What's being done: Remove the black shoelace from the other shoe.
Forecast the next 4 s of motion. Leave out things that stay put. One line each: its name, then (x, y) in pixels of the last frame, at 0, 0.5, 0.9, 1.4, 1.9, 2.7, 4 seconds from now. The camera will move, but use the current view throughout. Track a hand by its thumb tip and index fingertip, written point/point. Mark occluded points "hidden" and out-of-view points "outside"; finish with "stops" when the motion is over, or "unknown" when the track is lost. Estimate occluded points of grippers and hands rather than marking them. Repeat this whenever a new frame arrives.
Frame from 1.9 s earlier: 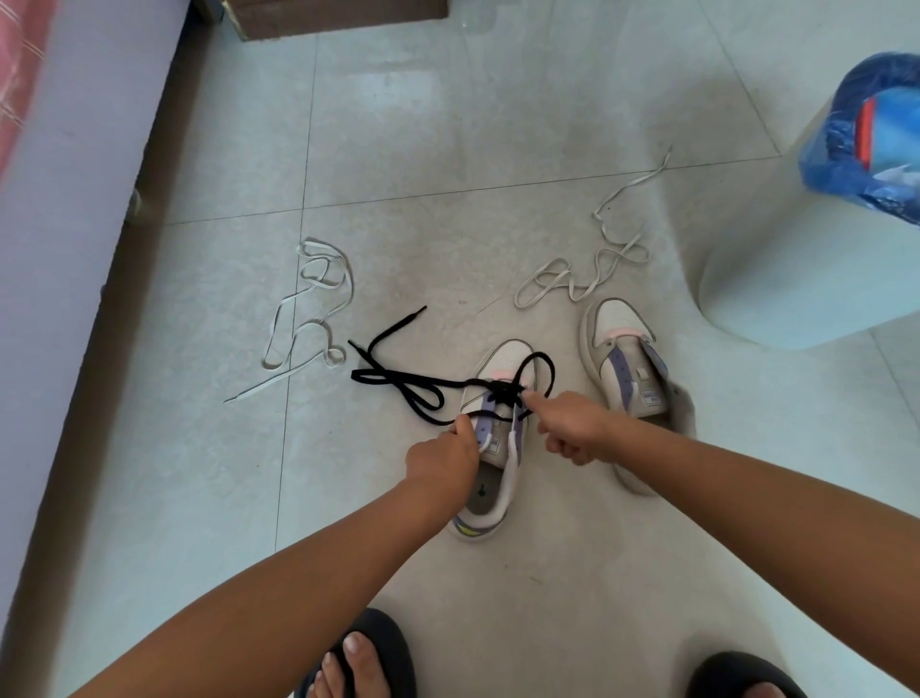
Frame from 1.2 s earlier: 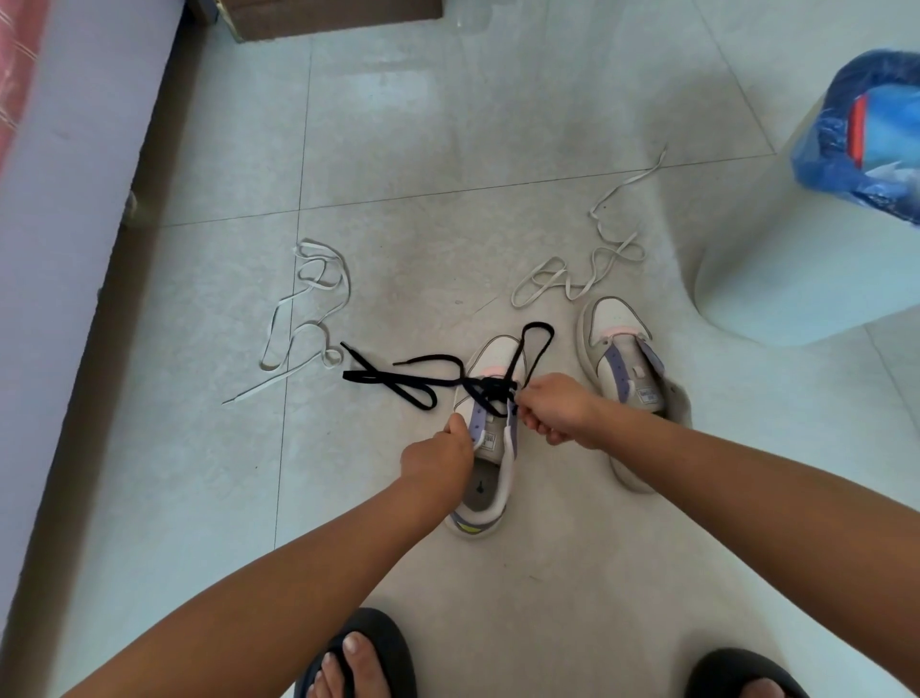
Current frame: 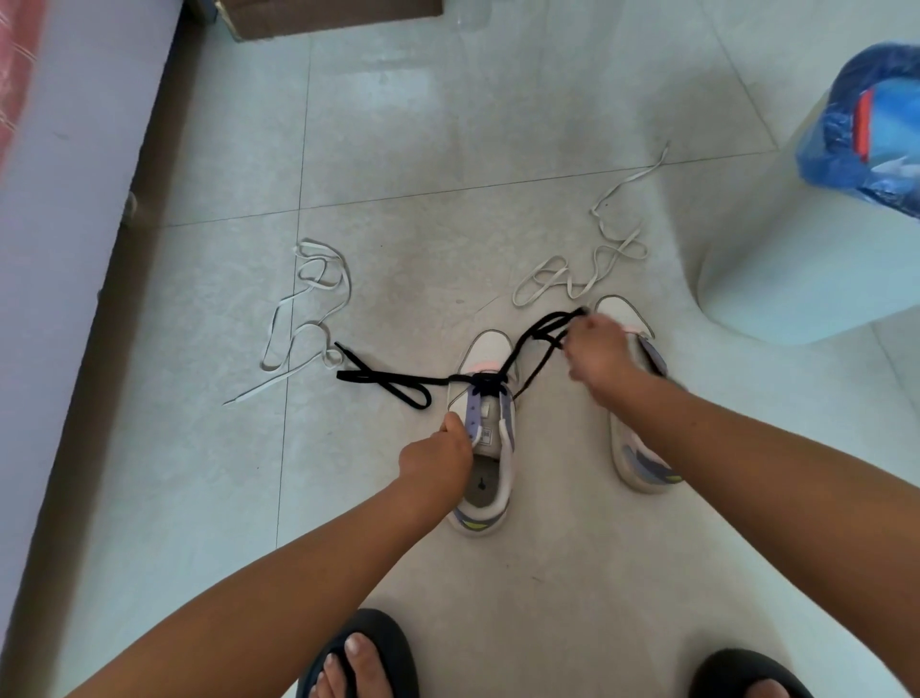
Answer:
white and purple sneaker: (484, 432) (486, 425) (491, 429) (487, 426) (489, 425) (494, 433) (509, 428)
left hand: (440, 453)/(443, 433) (477, 402)/(459, 393) (454, 414)/(474, 387) (467, 406)/(470, 405) (338, 323)/(341, 352) (488, 427)/(469, 436) (477, 395)/(474, 421)
right hand: (580, 321)/(572, 331) (507, 403)/(516, 381) (532, 411)/(510, 392) (525, 404)/(506, 383) (548, 339)/(547, 342) (506, 428)/(526, 414) (532, 409)/(535, 393)

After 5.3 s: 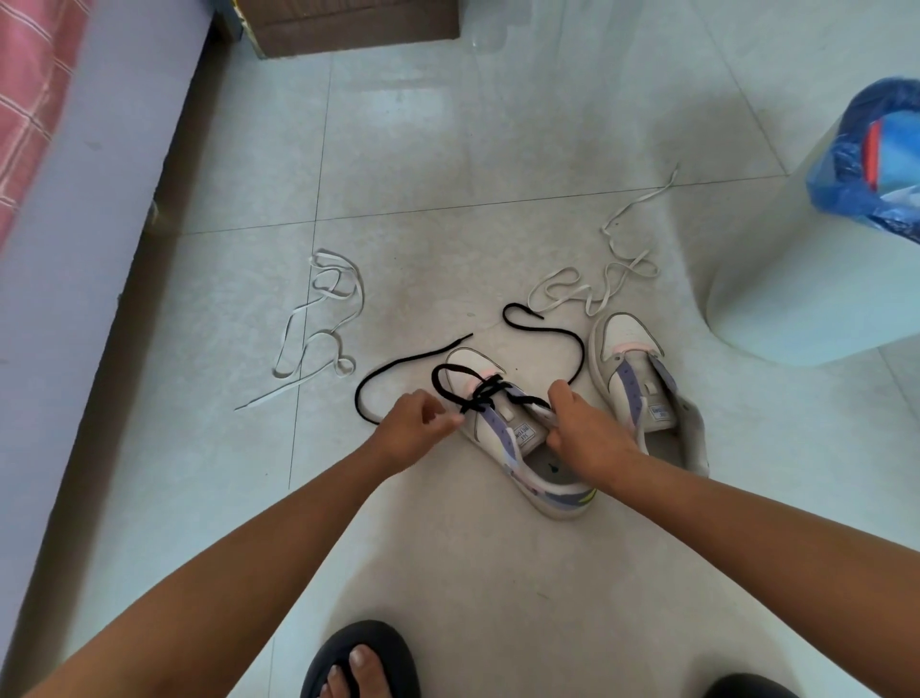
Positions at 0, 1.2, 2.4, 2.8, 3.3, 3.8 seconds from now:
black shoelace: (487, 389) (500, 383) (499, 390) (495, 391) (507, 385) (507, 383)
left hand: (459, 422)/(444, 422) (477, 360)/(486, 335) (466, 414)/(475, 401) (311, 407)/(322, 399) (468, 407)/(475, 398) (364, 408)/(349, 410)

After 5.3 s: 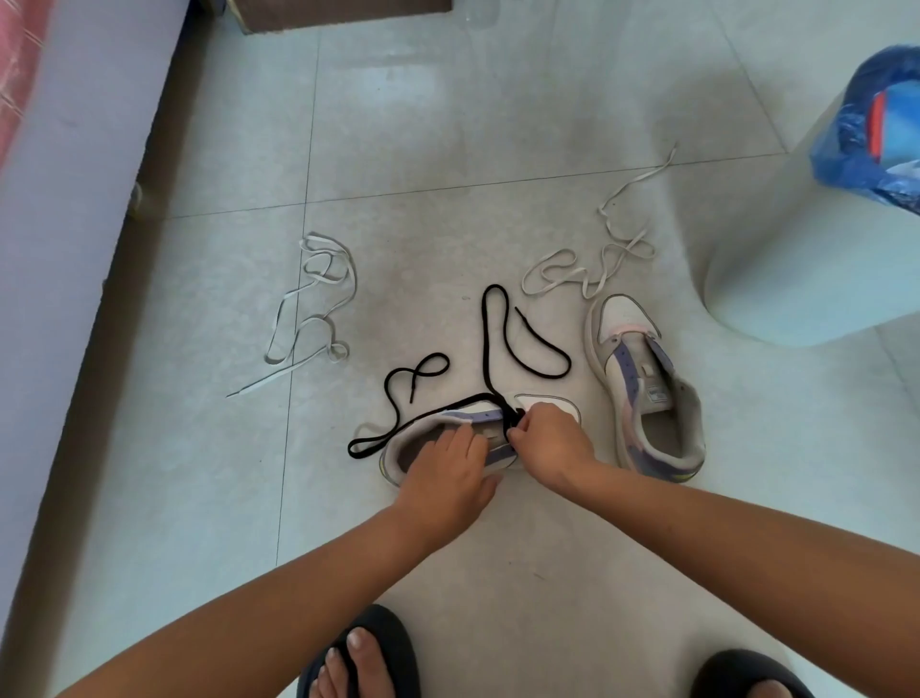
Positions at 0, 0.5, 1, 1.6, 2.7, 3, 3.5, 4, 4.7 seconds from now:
white and purple sneaker: (480, 439) (473, 427) (453, 403) stops
black shoelace: (496, 400) (495, 396) (480, 376) (475, 373) (476, 374) (477, 375) (476, 375) (472, 374) (482, 377)
left hand: (495, 472)/(476, 450) (478, 465)/(469, 440) (459, 424)/(447, 408) (470, 414)/(453, 403) (465, 434)/(450, 413) stops
right hand: (516, 427)/(520, 441) (520, 425)/(503, 413) (536, 406)/(523, 405) (495, 398)/(491, 402) (504, 383)/(514, 404) (494, 388)/(489, 407) (533, 425)/(529, 405) (514, 432)/(513, 438) (502, 415)/(499, 410)

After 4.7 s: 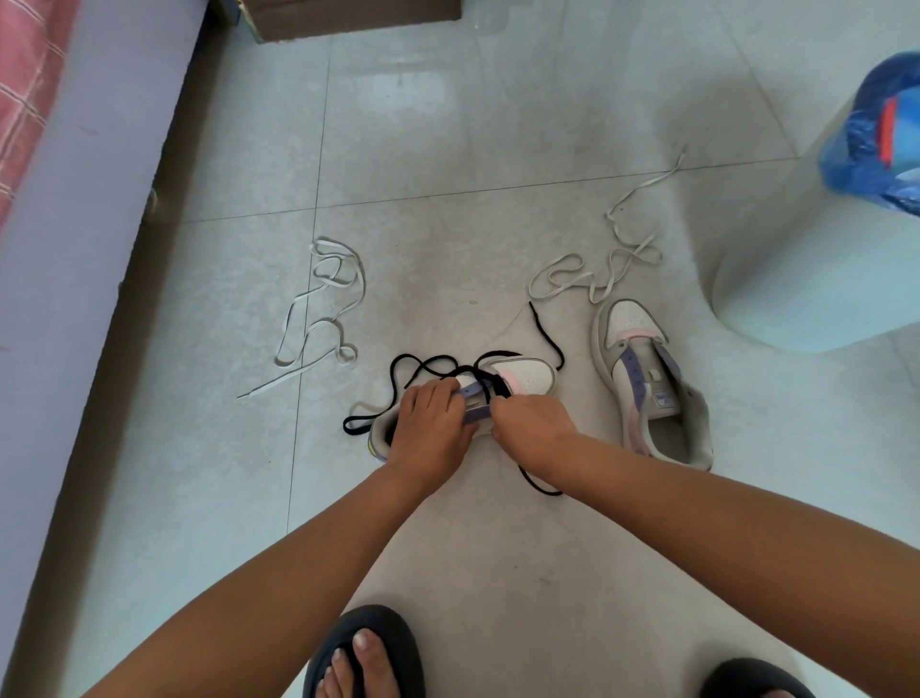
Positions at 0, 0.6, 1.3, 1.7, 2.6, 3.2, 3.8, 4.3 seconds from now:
white and purple sneaker: (464, 406) (464, 406) (463, 409) (482, 440) stops
black shoelace: (489, 380) (492, 384) (506, 397) (507, 398) (525, 453) (497, 446) (516, 357) (524, 447)
left hand: (466, 437)/(455, 414) (466, 442)/(455, 418) (480, 416)/(464, 395) (471, 414)/(476, 410) (506, 418)/(498, 476) (426, 339)/(443, 367) (306, 154)/(339, 264) (456, 440)/(438, 435)
right hand: (509, 419)/(506, 414) (504, 409)/(507, 410) (518, 416)/(521, 408) (522, 411)/(525, 410) (509, 414)/(493, 421) (586, 398)/(568, 414) (807, 123)/(746, 224) (527, 411)/(534, 419)

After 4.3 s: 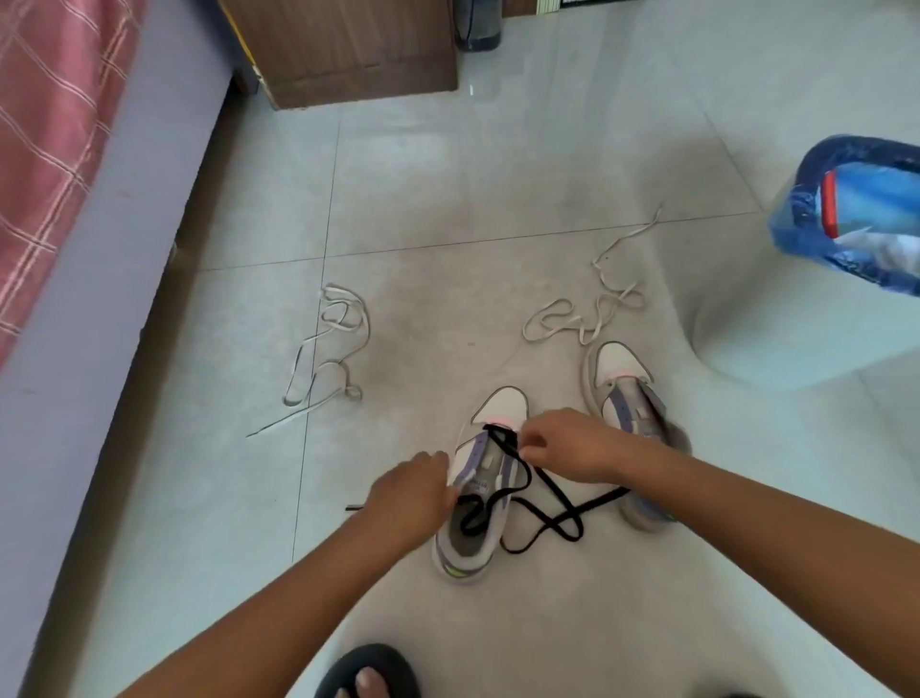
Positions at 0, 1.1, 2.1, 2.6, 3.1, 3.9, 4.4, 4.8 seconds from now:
white and purple sneaker: (483, 481) (469, 462) (403, 454) (418, 467) (415, 465) (434, 464) stops
black shoelace: (520, 482) (523, 463) (518, 435) (526, 456) (543, 441) (565, 426) (576, 408) (585, 406)
left hand: (456, 476)/(440, 472) (480, 466)/(459, 445) (405, 466)/(403, 438) (417, 475)/(424, 442) (415, 481)/(418, 450) (435, 480)/(436, 444) (457, 466)/(456, 431) (461, 458)/(463, 451)
right hand: (523, 448)/(530, 455) (521, 418)/(517, 403) (602, 385)/(591, 359) (489, 413)/(475, 413) (515, 413)/(504, 395) (546, 341)/(534, 334) (473, 441)/(449, 426) (481, 393)/(461, 391)

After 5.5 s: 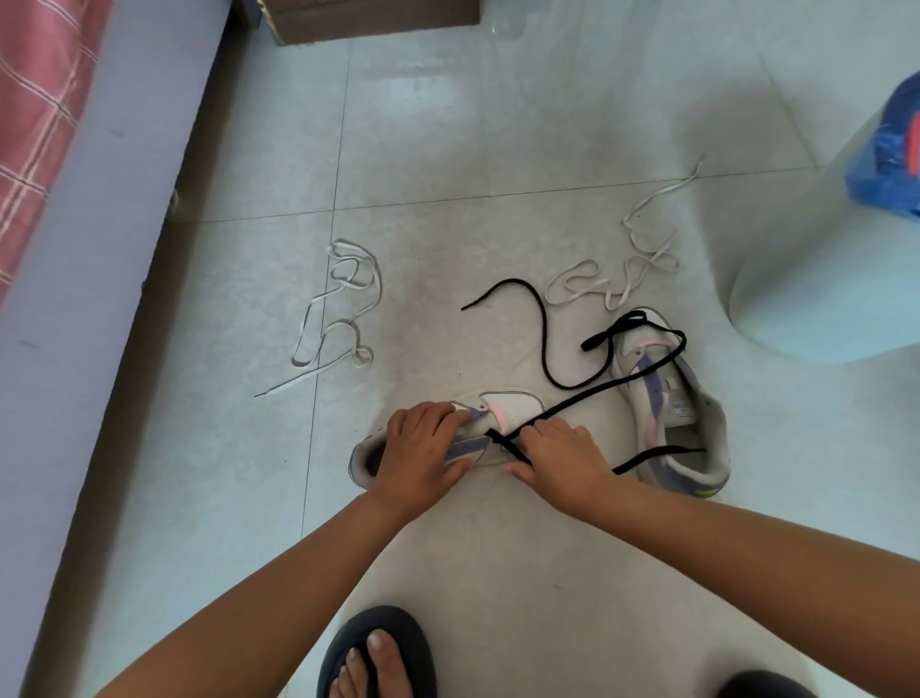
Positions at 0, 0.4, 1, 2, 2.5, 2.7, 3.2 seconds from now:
white and purple sneaker: (450, 439) (451, 439) (452, 441) (442, 432) (439, 428) (439, 427) (447, 415)
black shoelace: (601, 386) (594, 349) (588, 396) (622, 406) (590, 397) (593, 393) (647, 365)
left hand: (467, 461)/(466, 419) (462, 464)/(463, 422) (463, 464)/(458, 422) (458, 454)/(449, 414) (451, 455)/(445, 408) (452, 454)/(445, 406) (558, 397)/(515, 310)
right hand: (504, 454)/(523, 441) (485, 346)/(470, 362) (522, 453)/(509, 445) (606, 615)/(635, 604) (583, 378)/(588, 301) (592, 399)/(580, 336) (633, 336)/(613, 307)

